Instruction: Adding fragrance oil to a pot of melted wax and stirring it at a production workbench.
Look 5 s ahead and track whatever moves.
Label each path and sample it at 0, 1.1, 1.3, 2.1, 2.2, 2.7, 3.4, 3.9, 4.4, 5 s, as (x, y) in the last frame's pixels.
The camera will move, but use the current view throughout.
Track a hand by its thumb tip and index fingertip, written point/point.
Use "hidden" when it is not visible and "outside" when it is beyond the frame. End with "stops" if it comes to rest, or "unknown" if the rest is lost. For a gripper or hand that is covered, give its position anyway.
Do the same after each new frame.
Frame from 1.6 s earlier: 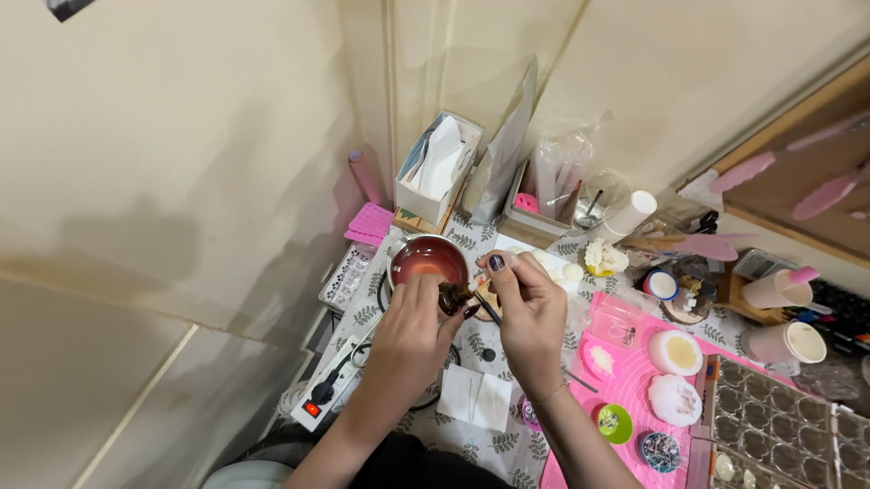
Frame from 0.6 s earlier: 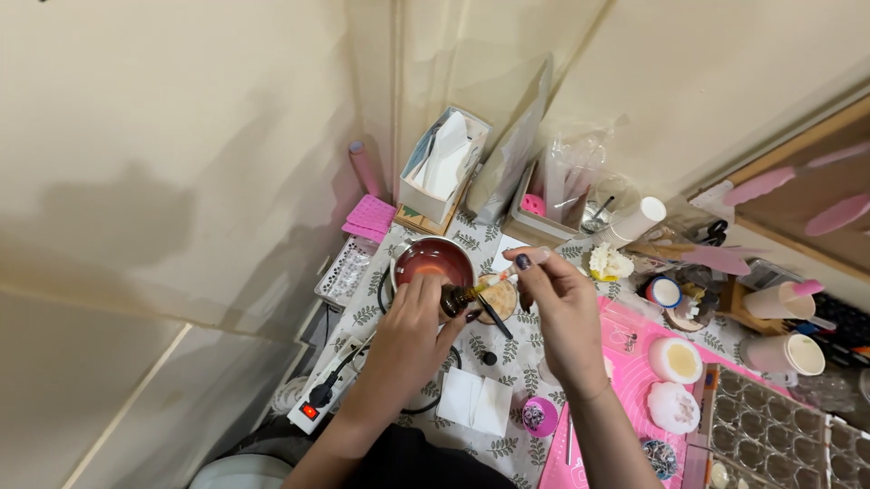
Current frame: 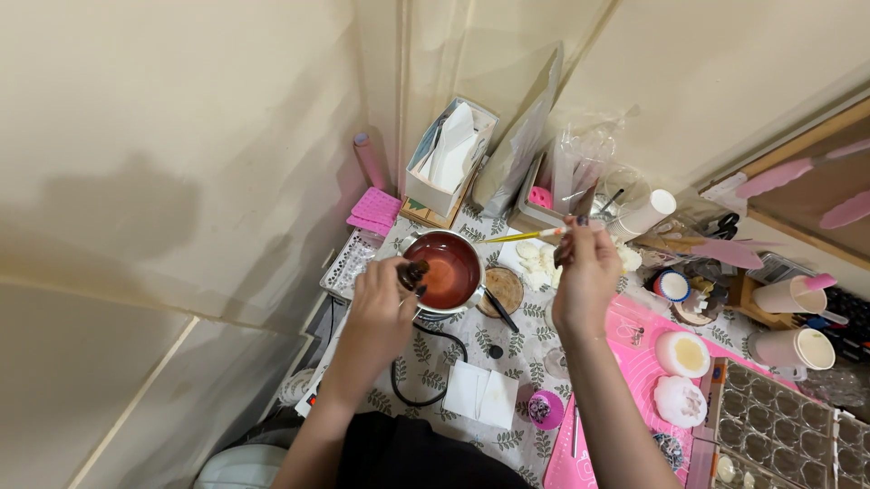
small amber glass bottle: (409, 276) (372, 284) (373, 287) (380, 287) (382, 288) (398, 286) (444, 291) (450, 290) (438, 287) (401, 284)
clear plastic pipette: (534, 235) (482, 248) (479, 252) (474, 265) (476, 267) (500, 251) (479, 277) (482, 279) (501, 266) (500, 249)
left hand: (413, 295)/(405, 264) (378, 305)/(366, 268) (379, 308)/(367, 273) (386, 310)/(375, 274) (389, 311)/(378, 274) (401, 308)/(394, 272) (439, 318)/(441, 275) (446, 313)/(447, 271) (436, 313)/(435, 272) (404, 306)/(394, 268)
right hand: (581, 224)/(568, 222) (497, 242)/(494, 236) (492, 247)/(489, 238) (489, 263)/(482, 248) (491, 264)/(486, 252) (534, 248)/(525, 239) (502, 262)/(487, 259) (500, 270)/(488, 264) (540, 249)/(522, 246) (539, 231)/(525, 229)

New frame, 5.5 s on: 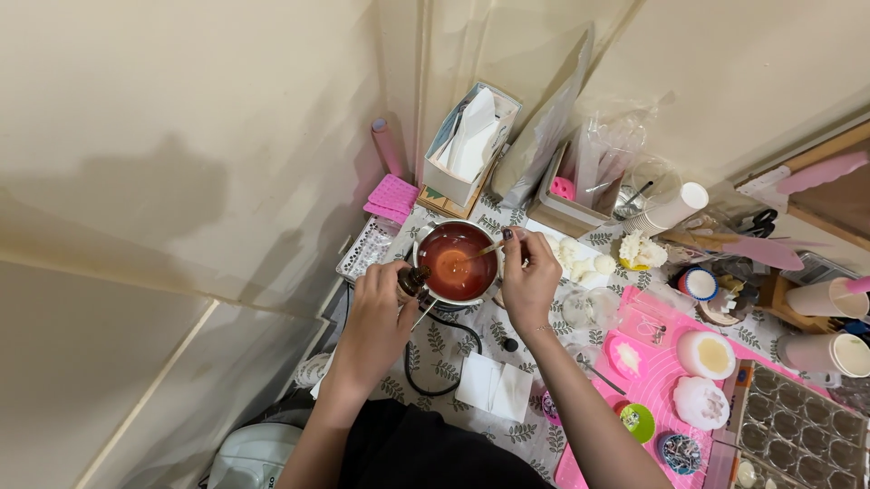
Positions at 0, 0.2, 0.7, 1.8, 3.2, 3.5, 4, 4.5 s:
small amber glass bottle: (411, 280) (411, 279) (414, 278) (454, 278) (419, 278) (407, 281) stops
clear plastic pipette: (498, 244) (495, 245) (494, 252) (487, 267) (497, 252) (485, 252) (487, 252) (486, 262)
left hand: (414, 301)/(405, 264) (415, 301)/(406, 265) (416, 301)/(407, 263) (449, 303)/(451, 264) (425, 299)/(419, 264) (418, 299)/(412, 266) (406, 295)/(396, 261) (409, 299)/(403, 265)
right hand: (510, 235)/(509, 234) (511, 238)/(508, 232) (514, 247)/(507, 236) (502, 253)/(490, 252) (514, 246)/(510, 238) (498, 246)/(496, 237) (503, 247)/(498, 237) (498, 260)/(496, 250)

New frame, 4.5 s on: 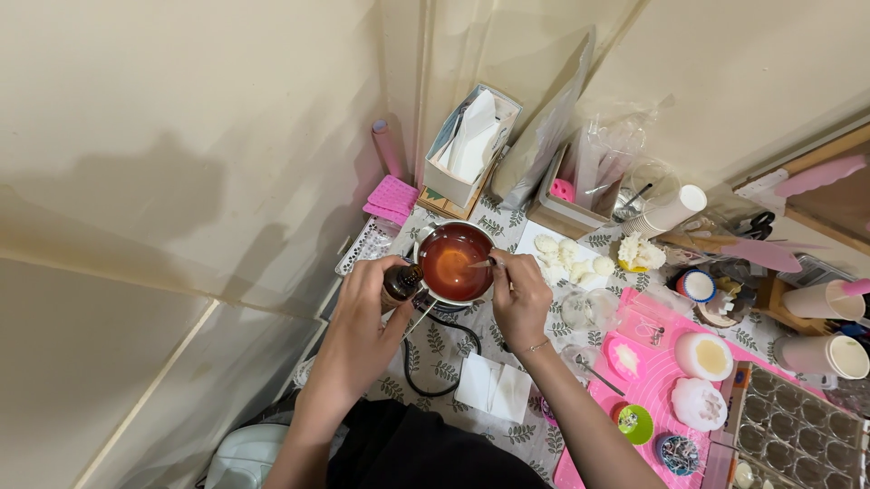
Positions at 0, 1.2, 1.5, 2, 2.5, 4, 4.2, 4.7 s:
small amber glass bottle: (401, 281) (416, 289) (510, 343) (566, 390) (546, 409) (509, 369) (523, 380) (636, 438)
clear plastic pipette: (485, 264) (776, 379) outside outside stops
small black bottle cap: (507, 346) (507, 346) (507, 346) (507, 346) hidden (511, 347) (524, 360) (622, 428)
left hand: (409, 301)/(402, 267) (428, 303)/(424, 270) (519, 360)/(512, 319) (579, 392)/(551, 363) (566, 403)/(529, 377) (514, 393)/(509, 348) (524, 402)/(524, 362) (598, 439)/(624, 408)
right hand: (497, 261)/(495, 251) (791, 400)/(796, 386) outside outside (502, 347)/(492, 333) (526, 404)/(559, 398) (534, 408)/(559, 405) (640, 449)/(652, 428)

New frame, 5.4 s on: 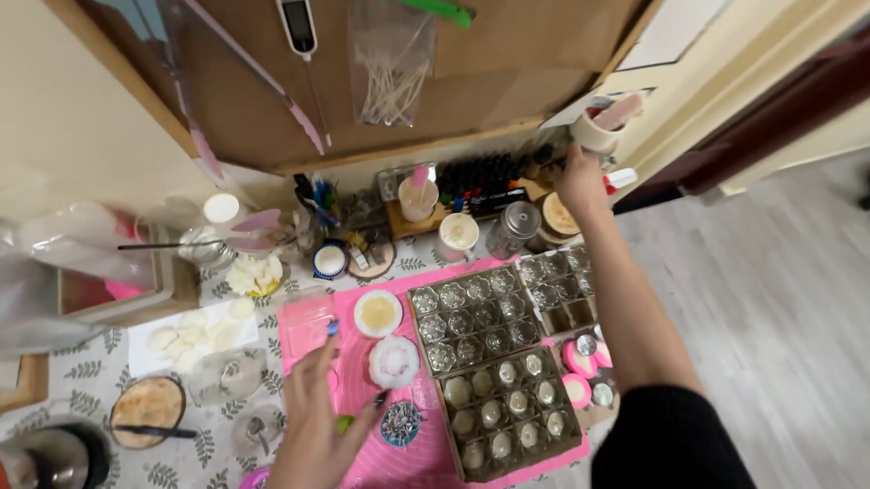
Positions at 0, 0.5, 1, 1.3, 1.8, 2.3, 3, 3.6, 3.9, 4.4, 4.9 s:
small amber glass bottle: (560, 168) (557, 138) (491, 94) hidden hidden hidden hidden hidden hidden hidden hidden
left hand: (376, 405)/(331, 336) (334, 365)/(291, 312) (211, 414)/(259, 422) outside outside outside outside outside outside outside outside
right hand: (555, 170)/(569, 151) (566, 142)/(579, 129) (324, 369)/(325, 367) (305, 314)/(310, 309) (11, 162)/outside (118, 152)/(122, 145) outside (62, 457)/(61, 436) outside (5, 482)/(11, 468) (5, 443)/(13, 436)

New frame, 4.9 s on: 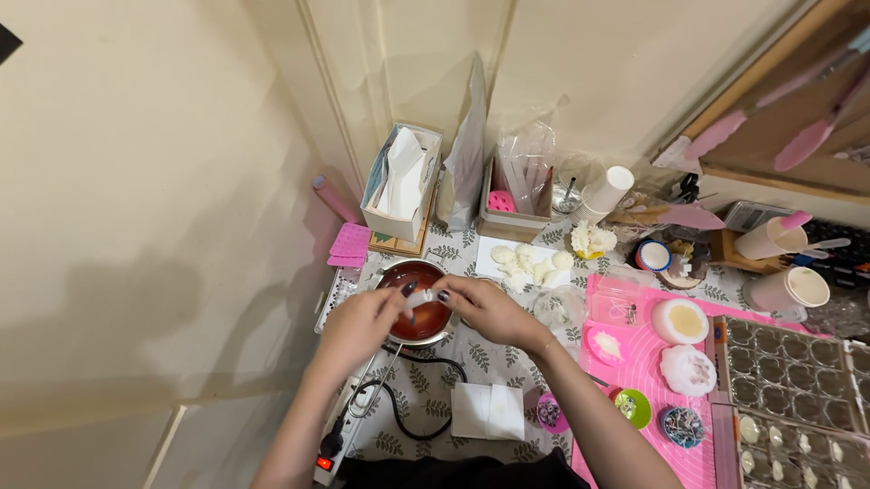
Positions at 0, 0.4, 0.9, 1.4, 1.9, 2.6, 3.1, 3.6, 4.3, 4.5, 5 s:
translucent white stick: (417, 299) (406, 281) (406, 263) (404, 289) (409, 278) (402, 278) (396, 300) (401, 287) (379, 281) (379, 285) (396, 297)
left hand: (400, 296)/(400, 315) (393, 285)/(409, 300) (405, 277)/(408, 279) (404, 291)/(405, 285) (404, 288)/(413, 301) (398, 292)/(404, 295) (387, 292)/(401, 306) (396, 303)/(409, 303) (371, 300)/(366, 295) (372, 301)/(365, 289) (388, 311)/(391, 291)
right hand: (444, 297)/(436, 293) (435, 275)/(422, 287) (428, 270)/(430, 267) (433, 280)/(437, 272) (436, 270)/(430, 290) (425, 279)/(419, 286) (425, 283)/(420, 303) (442, 278)/(439, 283) (419, 324)/(421, 323) (436, 293)/(436, 288) (425, 300)/(417, 280)

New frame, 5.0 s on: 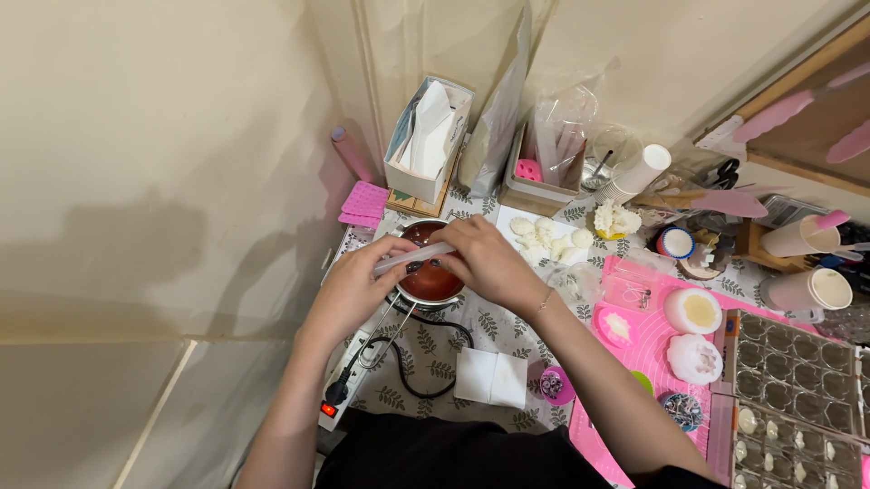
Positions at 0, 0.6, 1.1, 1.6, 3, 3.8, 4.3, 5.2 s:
translucent white stick: (415, 255) (421, 247) (417, 246) (413, 248) (417, 251) (428, 251) (425, 252) (399, 220)
left hand: (406, 269)/(411, 248) (413, 254)/(406, 254) (407, 251)/(407, 254) (397, 242)/(409, 262) (421, 265)/(421, 262) (419, 254)/(435, 268) (412, 263)/(428, 278) (377, 232)/(382, 231)
right hand: (444, 261)/(437, 240) (436, 252)/(436, 242) (433, 244)/(442, 235) (446, 238)/(436, 247) (448, 247)/(440, 240) (451, 250)/(439, 264) (448, 253)/(439, 250) (445, 262)/(444, 260)

